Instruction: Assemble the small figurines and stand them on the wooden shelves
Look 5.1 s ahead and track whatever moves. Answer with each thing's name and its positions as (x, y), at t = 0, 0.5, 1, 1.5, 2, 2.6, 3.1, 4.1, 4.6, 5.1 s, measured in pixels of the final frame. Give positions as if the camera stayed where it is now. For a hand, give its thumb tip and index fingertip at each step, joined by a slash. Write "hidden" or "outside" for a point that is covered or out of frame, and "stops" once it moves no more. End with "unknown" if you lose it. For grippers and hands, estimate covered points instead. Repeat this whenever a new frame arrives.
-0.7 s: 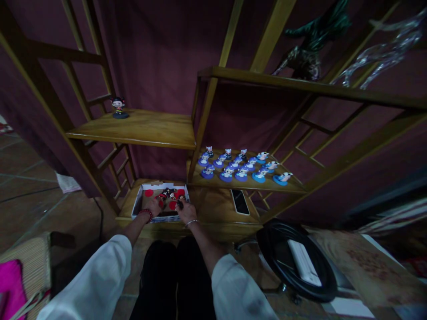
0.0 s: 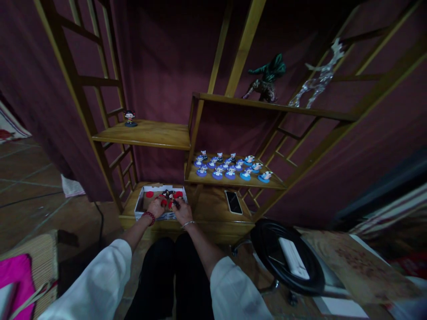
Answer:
small black-haired doll figurine: (176, 204) (178, 209) (181, 214) (184, 219) (186, 225) stops
round red figurine base: (163, 203) (167, 209) (170, 216) (171, 224) (173, 230) (173, 230) (172, 229) (171, 228) (172, 228) (175, 228)
right hand: (173, 205)/(174, 199) (175, 211)/(175, 203) (178, 216)/(178, 208) (181, 219)/(181, 212) (184, 229)/(185, 218) stops

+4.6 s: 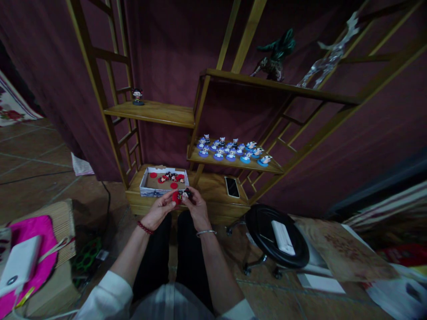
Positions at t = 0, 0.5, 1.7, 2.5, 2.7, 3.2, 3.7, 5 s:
left hand: (177, 203)/(178, 189) (179, 203)/(180, 190) (184, 205)/(183, 191) (185, 205)/(185, 192) stops

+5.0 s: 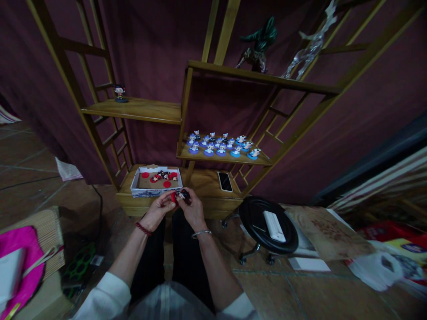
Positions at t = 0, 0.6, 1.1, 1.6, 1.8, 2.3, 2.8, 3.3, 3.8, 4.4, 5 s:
small black-haired doll figurine: (182, 195) (182, 194) (183, 193) (182, 192) (181, 191) (182, 185) (179, 181) (180, 179) (179, 180) (176, 176) (171, 163)
round red figurine base: (173, 196) (173, 196) (174, 195) (173, 195) (172, 193) (173, 188) (171, 185) (171, 183) (172, 184) (169, 180) (165, 168)
left hand: (176, 204)/(176, 192) (176, 204)/(176, 191) (177, 203)/(176, 190) (176, 201)/(176, 190) (175, 198)/(176, 188) (176, 193)/(177, 184) (175, 189)/(177, 181) (174, 187)/(176, 179) (176, 190)/(174, 181) (172, 185)/(173, 175) (168, 174)/(168, 164)
right hand: (179, 199)/(180, 191) (179, 197)/(181, 190) (180, 198)/(181, 190) (180, 197)/(180, 187) (180, 195)/(181, 184) (180, 189)/(181, 179) (179, 185)/(179, 175) (178, 184)/(179, 174) (178, 185)/(179, 176) (175, 180)/(177, 167) (170, 169)/(173, 156)

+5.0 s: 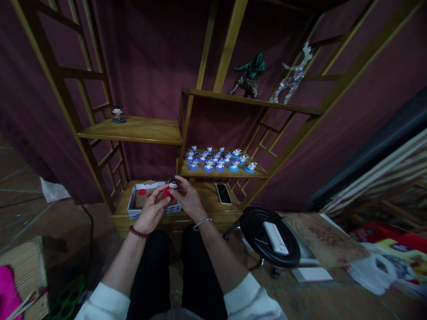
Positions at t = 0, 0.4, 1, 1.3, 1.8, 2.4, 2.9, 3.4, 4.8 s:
small black-haired doll figurine: (173, 185) (169, 180) (169, 179) (169, 179) (173, 179) (169, 178) (164, 170) (161, 164) (151, 131)
round red figurine base: (167, 191) (164, 188) (164, 187) (165, 187) (168, 187) (165, 185) (163, 179) (161, 172) (151, 140)
left hand: (170, 198)/(169, 186) (167, 192)/(167, 182) (167, 191)/(165, 180) (168, 192)/(167, 180) (171, 192)/(170, 182) (168, 190)/(166, 178) (165, 183)/(162, 172) (163, 176)/(161, 165) (151, 143)/(147, 137)
right hand: (171, 191)/(174, 177) (168, 185)/(170, 171) (166, 183)/(168, 170) (168, 184)/(169, 171) (170, 185)/(171, 176) (169, 183)/(168, 174) (165, 183)/(165, 170) (162, 177)/(161, 164) (148, 145)/(150, 133)

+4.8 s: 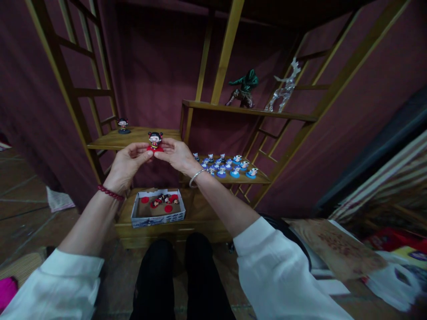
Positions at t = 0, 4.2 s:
small black-haired doll figurine: (155, 141) (143, 125)
round red figurine base: (155, 150) (143, 132)
right hand: (152, 155)/(154, 143) (146, 131)/(146, 128)

